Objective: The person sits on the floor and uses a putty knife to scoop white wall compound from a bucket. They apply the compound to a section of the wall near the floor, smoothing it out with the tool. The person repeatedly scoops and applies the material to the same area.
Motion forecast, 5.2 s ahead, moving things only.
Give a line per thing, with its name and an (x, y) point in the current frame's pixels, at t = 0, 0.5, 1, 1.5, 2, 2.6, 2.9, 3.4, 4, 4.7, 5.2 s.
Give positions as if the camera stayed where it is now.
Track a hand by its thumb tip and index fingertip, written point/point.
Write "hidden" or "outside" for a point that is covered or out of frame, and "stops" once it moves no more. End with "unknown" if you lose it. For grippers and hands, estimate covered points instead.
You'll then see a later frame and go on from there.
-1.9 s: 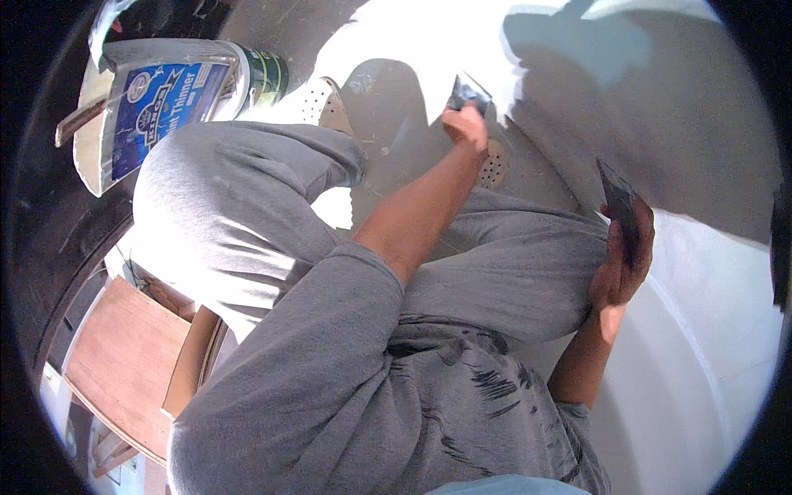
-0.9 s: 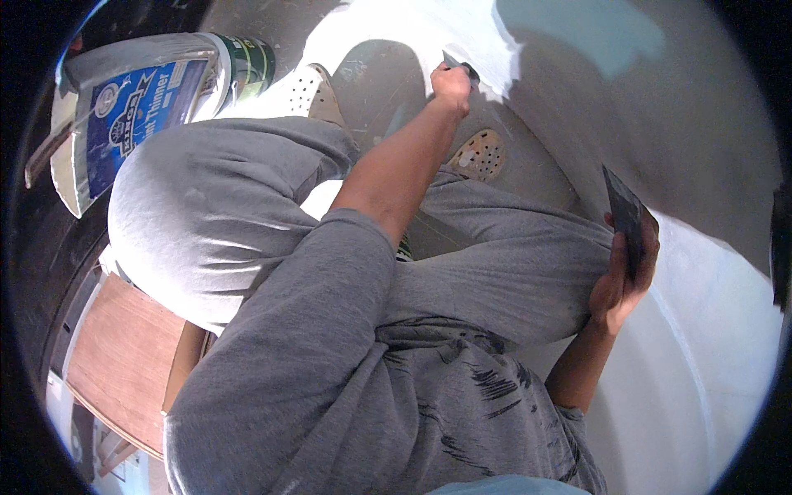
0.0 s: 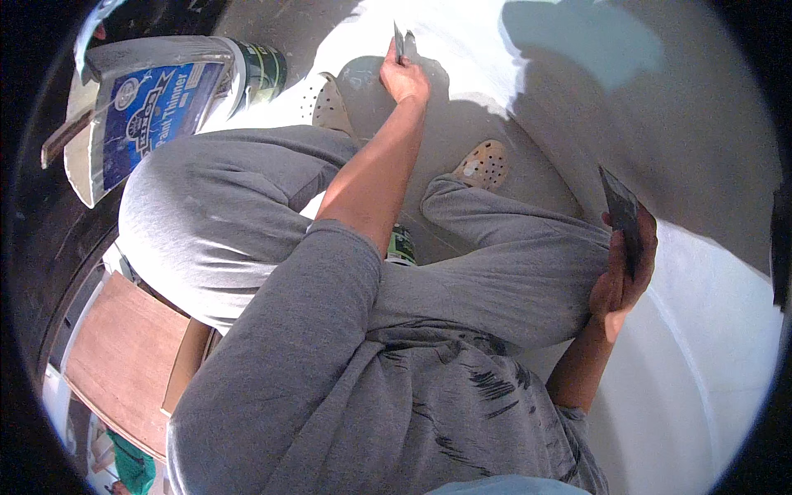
metal putty scraper blade: (398, 42) (425, 46) (454, 69) (488, 100) (495, 109) (604, 355) (576, 208) hidden hidden hidden hidden
dark metal putty scraper blade: (621, 215) (620, 218) (619, 220) (620, 220) (644, 240) (641, 321) (592, 343) (456, 107) (453, 82) (468, 71) (472, 96)
left hand: (406, 62)/(395, 43) (429, 63)/(417, 42) (465, 86)/(452, 66) (490, 118)/(486, 95) (485, 127)/(487, 95) (518, 351)/(608, 399) (422, 232)/(589, 261) unknown
right hand: (619, 234)/(634, 201) (620, 234)/(631, 202) (620, 236)/(631, 203) (619, 237)/(627, 203) (633, 260)/(655, 226) (650, 325)/(650, 306) (611, 351)/(612, 317) (473, 111)/(470, 104) (458, 88)/(452, 86) (474, 73)/(467, 68) (472, 101)/(469, 96)

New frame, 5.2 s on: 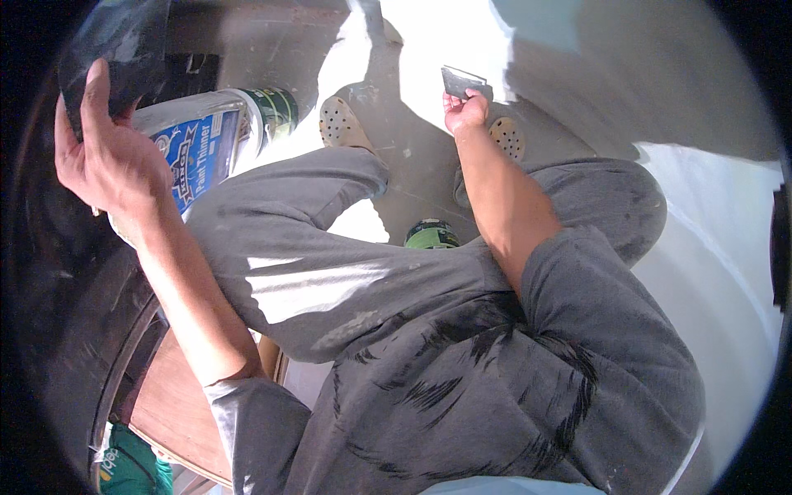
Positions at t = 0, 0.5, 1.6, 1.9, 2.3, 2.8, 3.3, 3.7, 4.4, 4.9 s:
metal putty scraper blade: (118, 52) (113, 60) (106, 84) (96, 94) (94, 105) (101, 110) (75, 121) (112, 86) hidden hidden
dark metal putty scraper blade: (465, 84) (463, 77) (438, 72) (414, 60) (414, 56) (417, 50) (425, 49) (436, 70) (451, 59) (457, 132)
left hand: (114, 86)/(95, 62) (124, 104)/(96, 70) (117, 97)/(86, 73) (101, 127)/(85, 98) (79, 134)/(74, 115) (113, 118)/(84, 96) (101, 74)/(83, 65) (93, 70)/(91, 61) unknown
right hand: (466, 89)/(463, 85) (466, 79)/(463, 76) (439, 76)/(439, 74) (416, 61)/(415, 58) (412, 57)/(411, 54) (419, 48)/(412, 45) (434, 52)/(428, 47) (439, 74)/(433, 73) (458, 60)/(447, 55) (477, 117)/(470, 117)

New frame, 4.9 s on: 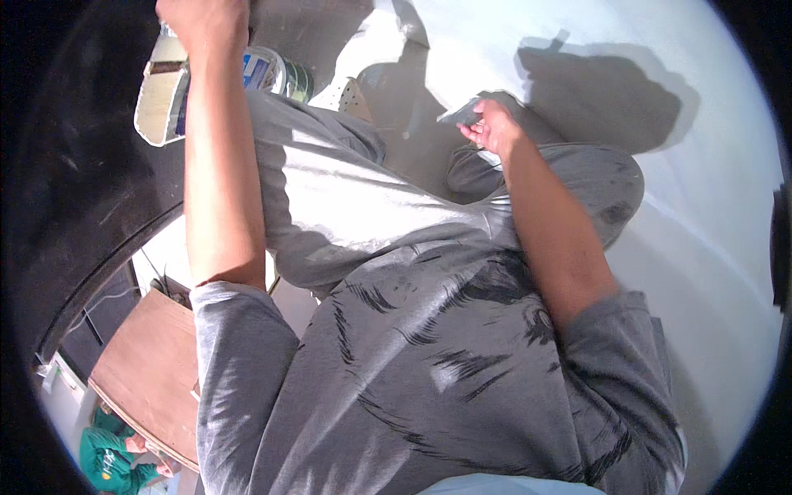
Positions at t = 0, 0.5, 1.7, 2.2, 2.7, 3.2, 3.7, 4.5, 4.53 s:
metal putty scraper blade: hidden (461, 103) (468, 80) (459, 88) (495, 144) (525, 198) (475, 88) (508, 160) (506, 163)
dark metal putty scraper blade: (462, 114) (601, 133) (564, 166) (592, 198) (599, 124) (613, 150) (635, 135) (604, 169) (605, 170)
left hand: outside (415, 75)/(441, 64) (401, 57)/(438, 39) (405, 66)/(441, 58) (459, 89)/(506, 88) (509, 125)/(553, 153) (446, 66)/(449, 31) (530, 190)/(526, 114) (531, 190)/(528, 117)
right hand: (481, 102)/(474, 103) (592, 151)/(629, 121) (582, 167)/(566, 125) (621, 188)/(594, 146) (594, 162)/(589, 136) (632, 177)/(585, 104) (667, 150)/(660, 111) (629, 159)/(613, 106) (628, 157)/(613, 104)

